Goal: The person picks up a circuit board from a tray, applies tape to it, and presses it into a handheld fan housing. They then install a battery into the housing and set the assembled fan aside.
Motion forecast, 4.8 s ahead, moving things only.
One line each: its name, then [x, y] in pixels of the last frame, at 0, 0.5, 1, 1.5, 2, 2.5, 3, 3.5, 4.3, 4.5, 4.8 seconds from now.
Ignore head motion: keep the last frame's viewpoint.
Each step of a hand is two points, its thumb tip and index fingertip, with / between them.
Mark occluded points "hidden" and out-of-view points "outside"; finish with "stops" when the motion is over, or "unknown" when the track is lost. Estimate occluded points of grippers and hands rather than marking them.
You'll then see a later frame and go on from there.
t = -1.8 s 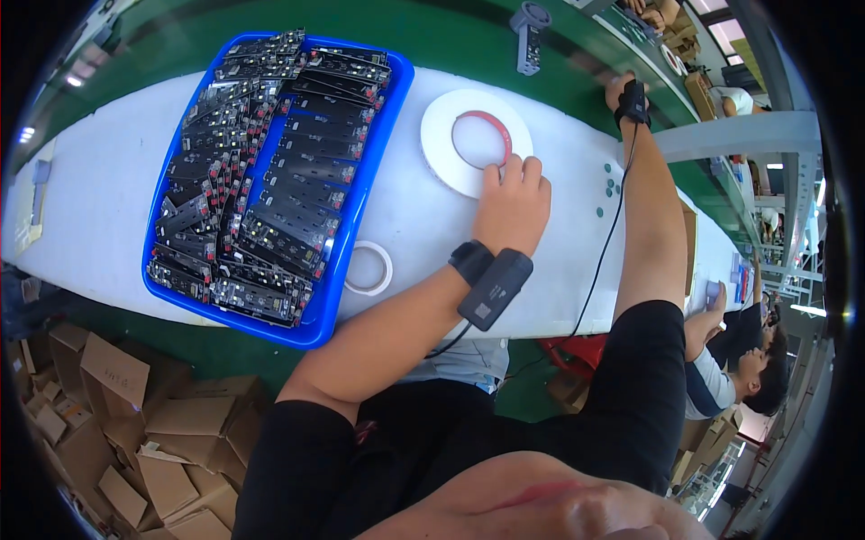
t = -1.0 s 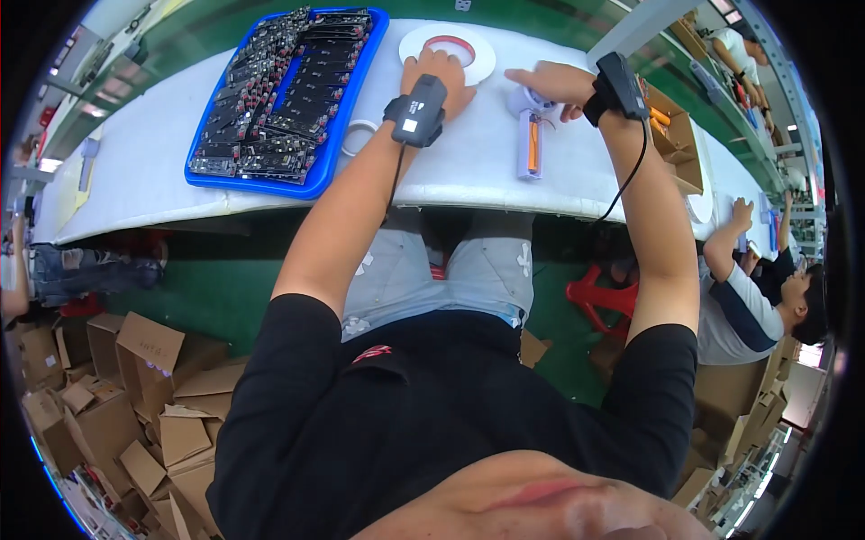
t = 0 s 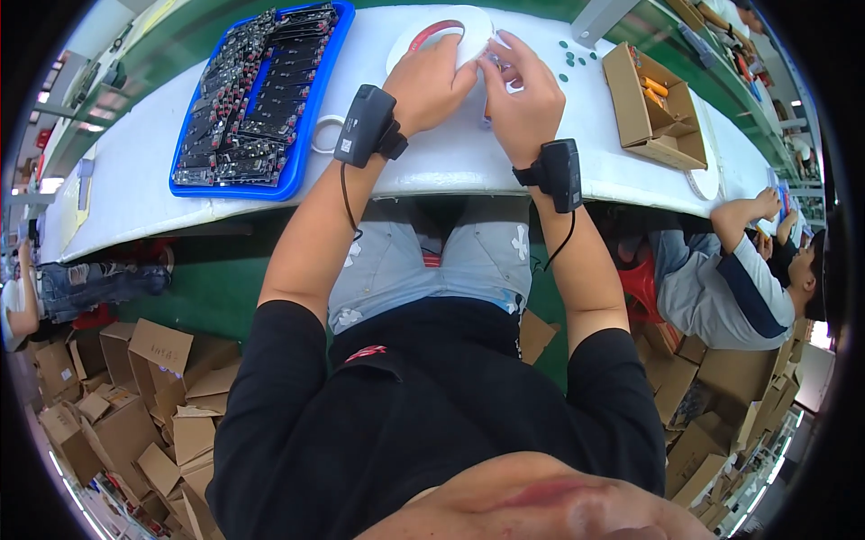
large white tape roll with red core: [439, 43] [470, 44] [403, 35] [419, 43] stops
lavender handheld fan housing: [503, 78] [503, 78] [503, 78] [494, 78] [489, 77] [493, 73] [470, 107] [459, 128] [452, 126] [451, 126] [462, 128]
black circuit board: hidden hidden hidden hidden hidden hidden hidden hidden [441, 150] [442, 138] [441, 115]
left hand: [471, 64]/[458, 39] [465, 51]/[459, 37] [468, 49]/[469, 19] [492, 77]/[502, 45] [497, 75]/[500, 33] [479, 63]/[487, 40] [301, 45]/[306, 32] [290, 54]/[293, 42] [460, 160]/[465, 146] [461, 143]/[461, 133] [452, 123]/[458, 119]
right hand: [480, 66]/[502, 33] [502, 73]/[523, 40] [512, 95]/[507, 58] [498, 101]/[489, 80] [500, 100]/[497, 78] [485, 103]/[511, 106] [464, 143]/[497, 151] [479, 142]/[492, 144] [473, 137]/[470, 120] [480, 132]/[477, 120] [490, 135]/[486, 117]

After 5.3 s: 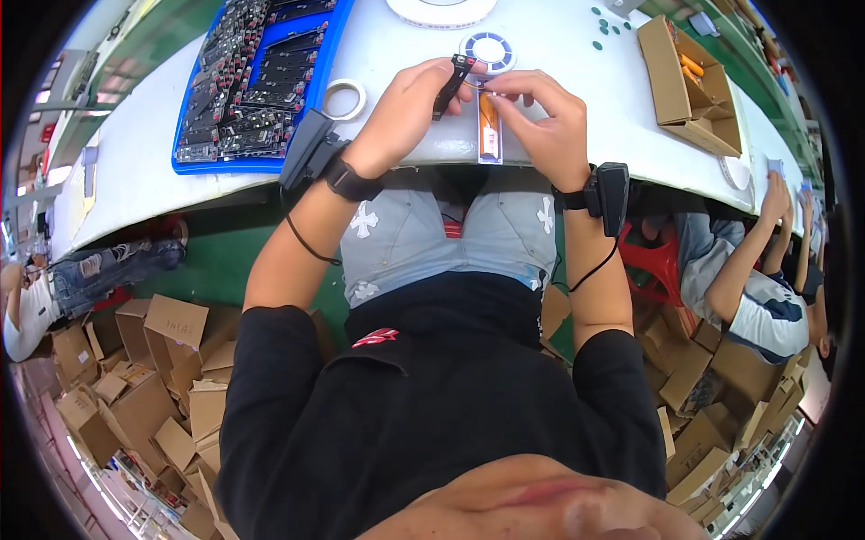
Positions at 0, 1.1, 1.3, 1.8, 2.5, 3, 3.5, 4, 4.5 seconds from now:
black circuit board: [451, 86] [458, 95] [456, 98] [465, 95] [461, 97] [445, 104] [445, 107] [446, 108] [459, 118]
left hand: [446, 67]/[477, 78] [468, 89]/[476, 81] [468, 94]/[473, 87] [471, 100]/[473, 89] [479, 108]/[480, 67] [458, 85]/[470, 82] [461, 90]/[470, 81] [465, 95]/[473, 87] [479, 99]/[484, 83]
right hand: [497, 101]/[494, 85] [494, 86]/[498, 78] [494, 86]/[498, 76] [496, 86]/[486, 72] [497, 72]/[490, 62] [489, 84]/[490, 73] [488, 84]/[490, 75] [490, 90]/[483, 78] [506, 91]/[503, 73]

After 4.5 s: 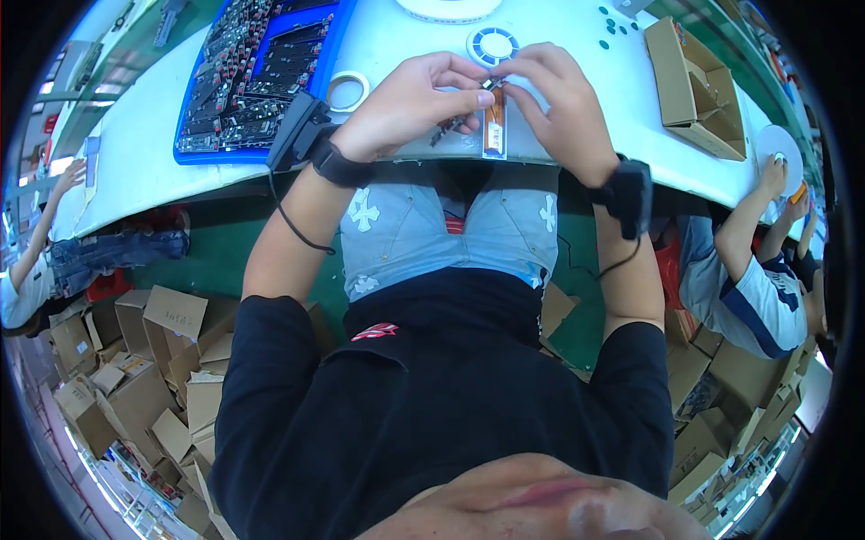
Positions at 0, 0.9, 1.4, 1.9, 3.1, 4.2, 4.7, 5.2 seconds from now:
black circuit board: [462, 112] [554, 104] [534, 95] [523, 119] [517, 124] [519, 115] [511, 121] [510, 116]
left hand: [483, 93]/[488, 78] [510, 72]/[523, 50] [499, 81]/[514, 39] [494, 89]/[512, 63] [472, 92]/[500, 82] [499, 78]/[481, 20] [507, 95]/[485, 24] [503, 80]/[492, 25]
right hand: [510, 86]/[508, 68] [529, 109]/[533, 94] [527, 97]/[542, 80] [512, 121]/[530, 103] [509, 132]/[528, 110] [510, 121]/[519, 100] [519, 158]/[522, 109] [503, 150]/[509, 98]

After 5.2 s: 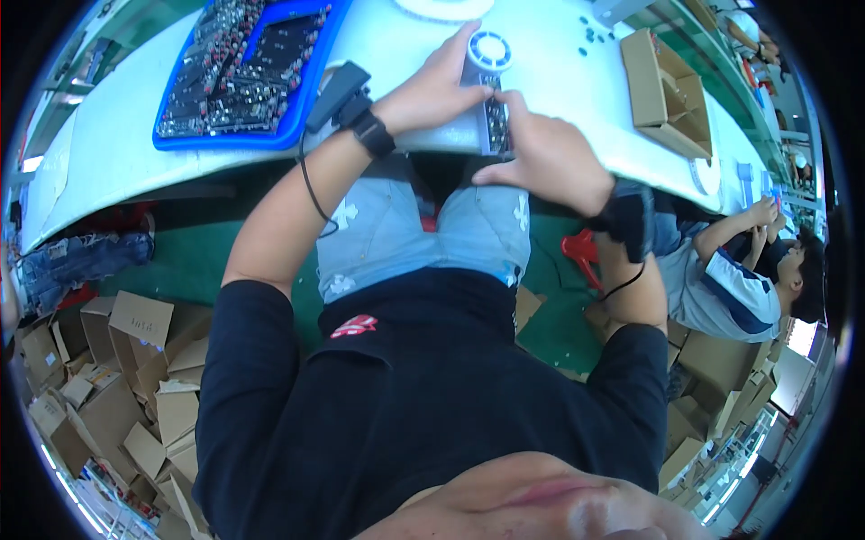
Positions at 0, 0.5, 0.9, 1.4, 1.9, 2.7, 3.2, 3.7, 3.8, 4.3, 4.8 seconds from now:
large white tape roll with red core: [445, 4] [445, 4] [445, 4] [445, 4] [445, 4] outside [486, 6] outside outside outside outside
lavender handheld fan housing: [491, 90] outside outside outside outside hidden hidden hidden hidden hidden hidden
lavender handheld fan housing: hidden outside outside outside outside [557, 47] [557, 47] [557, 47] [557, 47] [537, 51] [528, 52]
black circuit board: [496, 117] [573, 4] hidden hidden hidden hidden hidden hidden hidden hidden hidden
small strip of white tape: hidden hidden hidden hidden hidden hidden [526, 29] [556, 56] [546, 67] [526, 86] hidden
left hand: [491, 84]/[485, 33] [485, 112]/[490, 54] [488, 124]/[502, 81] [494, 127]/[506, 90] [479, 76]/[487, 54] [506, 28]/[477, 11] [508, 29]/[490, 12] [477, 15]/outside [475, 17]/outside [516, 60]/[521, 23] [511, 54]/[523, 24]
right hand: [487, 148]/[497, 101] [559, 6]/[574, 3] outside outside outside [516, 28]/outside [534, 42]/[558, 13] [561, 61]/[570, 22] [553, 67]/[553, 26] [533, 80]/[529, 58] [523, 76]/[520, 59]

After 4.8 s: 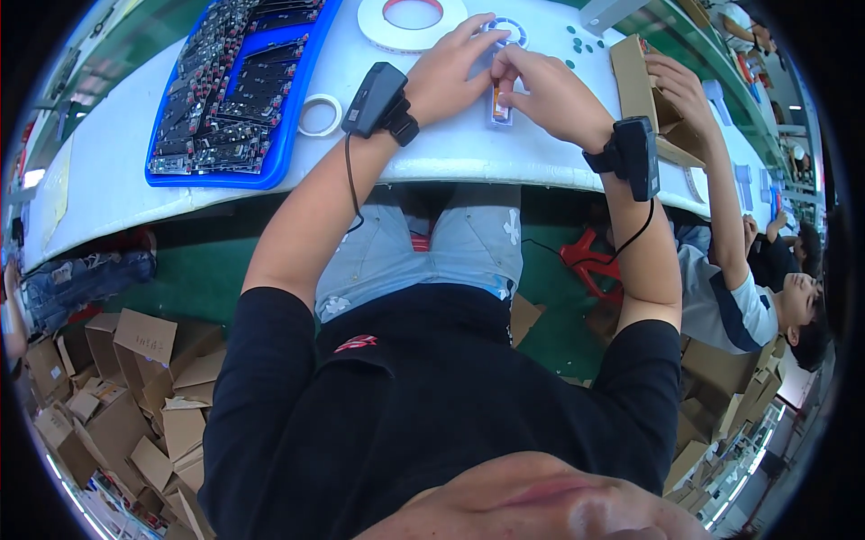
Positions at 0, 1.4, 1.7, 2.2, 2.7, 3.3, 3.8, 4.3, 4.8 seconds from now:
lavender handheld fan housing: [503, 72] [481, 99] stops
black circuit board: hidden hidden [265, 11] [469, 100] [455, 90] [447, 94] [456, 88] stops
left hand: [493, 68]/[504, 36] [284, 37]/[292, 27] [278, 20]/[279, 9] [467, 102]/[465, 100] [459, 94]/[467, 98] [443, 80]/[465, 87] [454, 88]/[466, 83] [465, 98]/[467, 88] [465, 108]/[466, 95]
right hand: [505, 92]/[501, 74] [487, 129]/[506, 128] [525, 109]/[524, 100] [519, 96]/[512, 91] [536, 92]/[519, 81] [502, 97]/[503, 90] [484, 94]/[486, 82] [483, 88]/[487, 76] [488, 95]/[479, 80]

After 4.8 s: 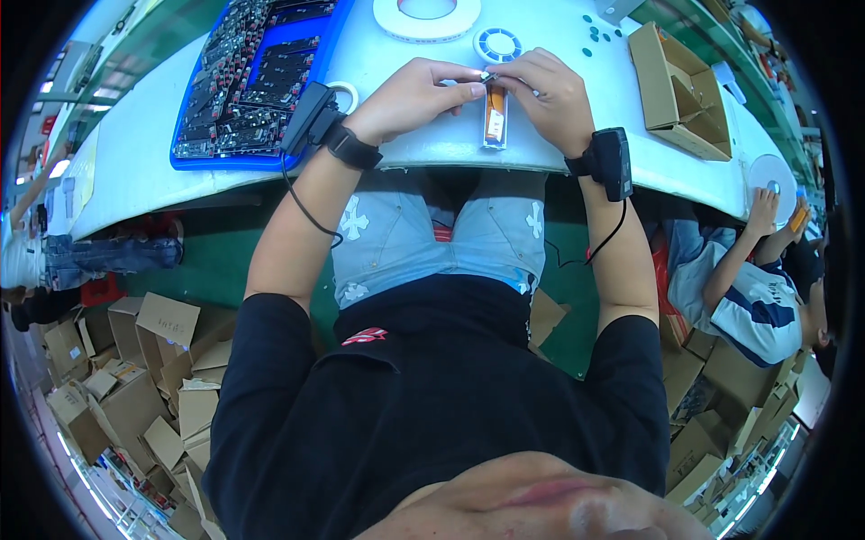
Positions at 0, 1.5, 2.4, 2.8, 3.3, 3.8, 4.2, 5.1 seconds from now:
black circuit board: [474, 81] [465, 77] [461, 75] [453, 70] [464, 74] [465, 73] [467, 78] [468, 79]
left hand: [481, 94]/[484, 83] [467, 79]/[477, 76] [469, 78]/[476, 70] [468, 81]/[466, 63] [471, 81]/[473, 67] [473, 79]/[475, 65] [476, 89]/[477, 76] [475, 87]/[478, 76]
right hand: [504, 81]/[494, 67] [497, 77]/[501, 58] [511, 77]/[512, 65] [500, 73]/[508, 56] [492, 74]/[494, 64] [496, 71]/[501, 64] [494, 75]/[496, 63] [492, 83]/[493, 66]

